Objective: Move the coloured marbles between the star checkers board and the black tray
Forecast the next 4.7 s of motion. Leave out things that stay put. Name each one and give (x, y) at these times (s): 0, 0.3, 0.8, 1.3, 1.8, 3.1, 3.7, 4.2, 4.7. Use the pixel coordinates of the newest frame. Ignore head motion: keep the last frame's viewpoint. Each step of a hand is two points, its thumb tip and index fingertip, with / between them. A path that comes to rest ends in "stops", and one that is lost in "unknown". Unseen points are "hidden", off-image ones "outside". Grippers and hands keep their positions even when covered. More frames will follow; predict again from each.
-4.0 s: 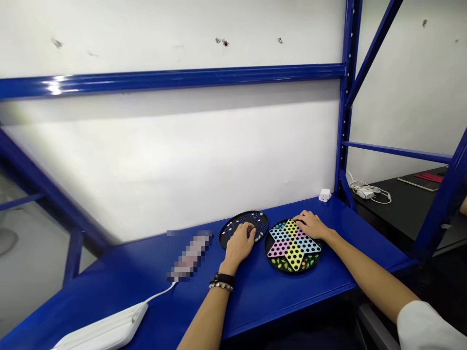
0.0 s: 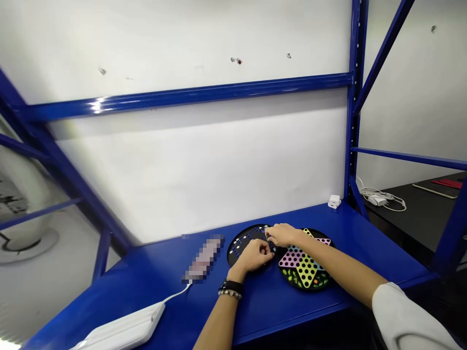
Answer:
round star checkers board: (305, 259) (305, 258) (309, 259) (308, 260) (305, 247) stops
left hand: (271, 255)/(267, 260) (270, 248)/(264, 254) (282, 257)/(277, 256) (278, 252)/(281, 250) (278, 245)/(279, 249) (279, 247)/(280, 250) (275, 239)/(275, 244) stops
right hand: (270, 240)/(269, 239) (268, 242)/(264, 238) (297, 227)/(295, 226) (305, 229)/(303, 231) (323, 230)/(320, 228) (309, 225)/(319, 235) (319, 206)/(326, 218) (313, 216)/(317, 224) (312, 226)/(317, 232)

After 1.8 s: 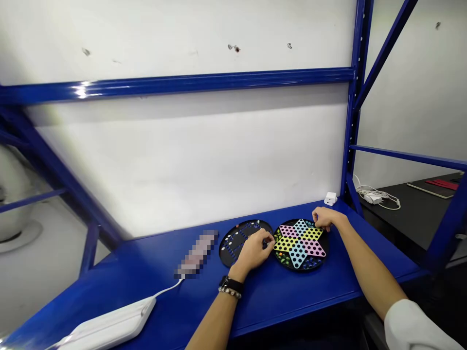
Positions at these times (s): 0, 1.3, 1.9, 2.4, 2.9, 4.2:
right hand: (318, 226)/(315, 224) (305, 222)/(314, 231) (315, 203)/(321, 215) (308, 213)/(313, 221) (308, 222)/(313, 228) (310, 224)/(316, 228)

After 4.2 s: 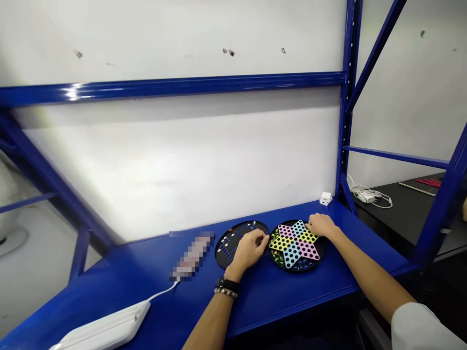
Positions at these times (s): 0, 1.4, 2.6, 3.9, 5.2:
left hand: (269, 236)/(265, 244) (273, 247)/(272, 248) (277, 245)/(272, 247) (275, 242)/(272, 256) (257, 240)/(254, 244)
right hand: (306, 224)/(312, 228) (289, 225)/(285, 223) (299, 224)/(300, 225) stops

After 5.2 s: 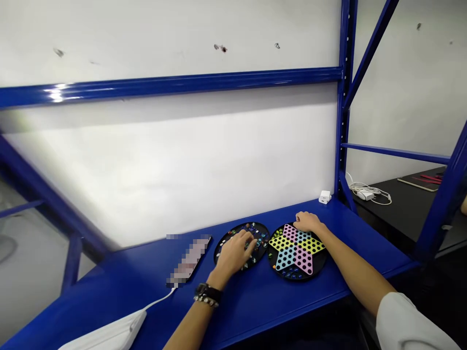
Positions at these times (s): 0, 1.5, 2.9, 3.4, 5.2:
round star checkers board: (296, 250) (295, 250) (296, 252) (296, 253) (297, 239)
left hand: (256, 241)/(253, 245) (278, 269)/(273, 271) (282, 231)/(279, 234) (279, 232)/(274, 243) (259, 230)/(258, 234)
right hand: (298, 224)/(299, 225) (296, 224)/(299, 226) (293, 225)/(295, 225) (293, 226)/(296, 226) (305, 220)/(304, 217)

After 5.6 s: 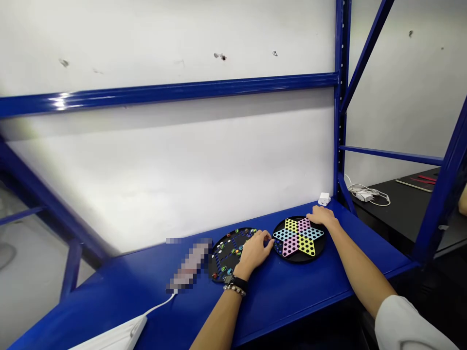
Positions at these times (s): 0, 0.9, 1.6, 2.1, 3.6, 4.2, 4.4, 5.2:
round star checkers board: (298, 238) (295, 247) (295, 253) (294, 253) (289, 246) (290, 245) (289, 245) (287, 248)
left hand: (272, 240)/(270, 241) (276, 241)/(275, 244) (269, 231)/(268, 246) (262, 235)/(262, 233) (275, 242)/(271, 230) (269, 241)/(267, 232) (268, 240)/(267, 232) (245, 250)/(248, 250)
right hand: (308, 216)/(312, 216) (297, 225)/(300, 225) (295, 226)/(298, 226) (295, 226)/(298, 227) (284, 226)/(284, 221) (272, 245)/(272, 230) (273, 245)/(272, 231) (279, 230)/(278, 226)

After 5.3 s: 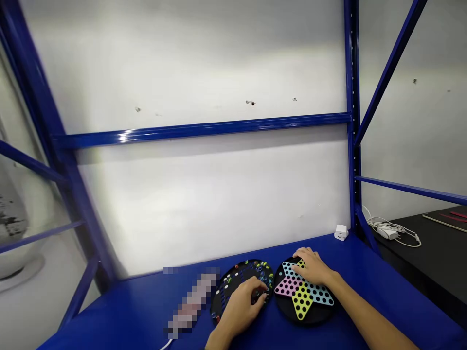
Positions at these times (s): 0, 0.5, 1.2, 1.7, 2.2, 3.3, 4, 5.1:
left hand: (263, 293)/(267, 292) (266, 295)/(270, 292) (253, 284)/(259, 285) (248, 301)/(251, 298) (248, 315)/(248, 310) (237, 268)/(243, 257) (257, 265)/(261, 261) (229, 285)/(234, 283)
right hand: (294, 266)/(293, 259) (293, 267)/(293, 263) (293, 268)/(293, 265) stops

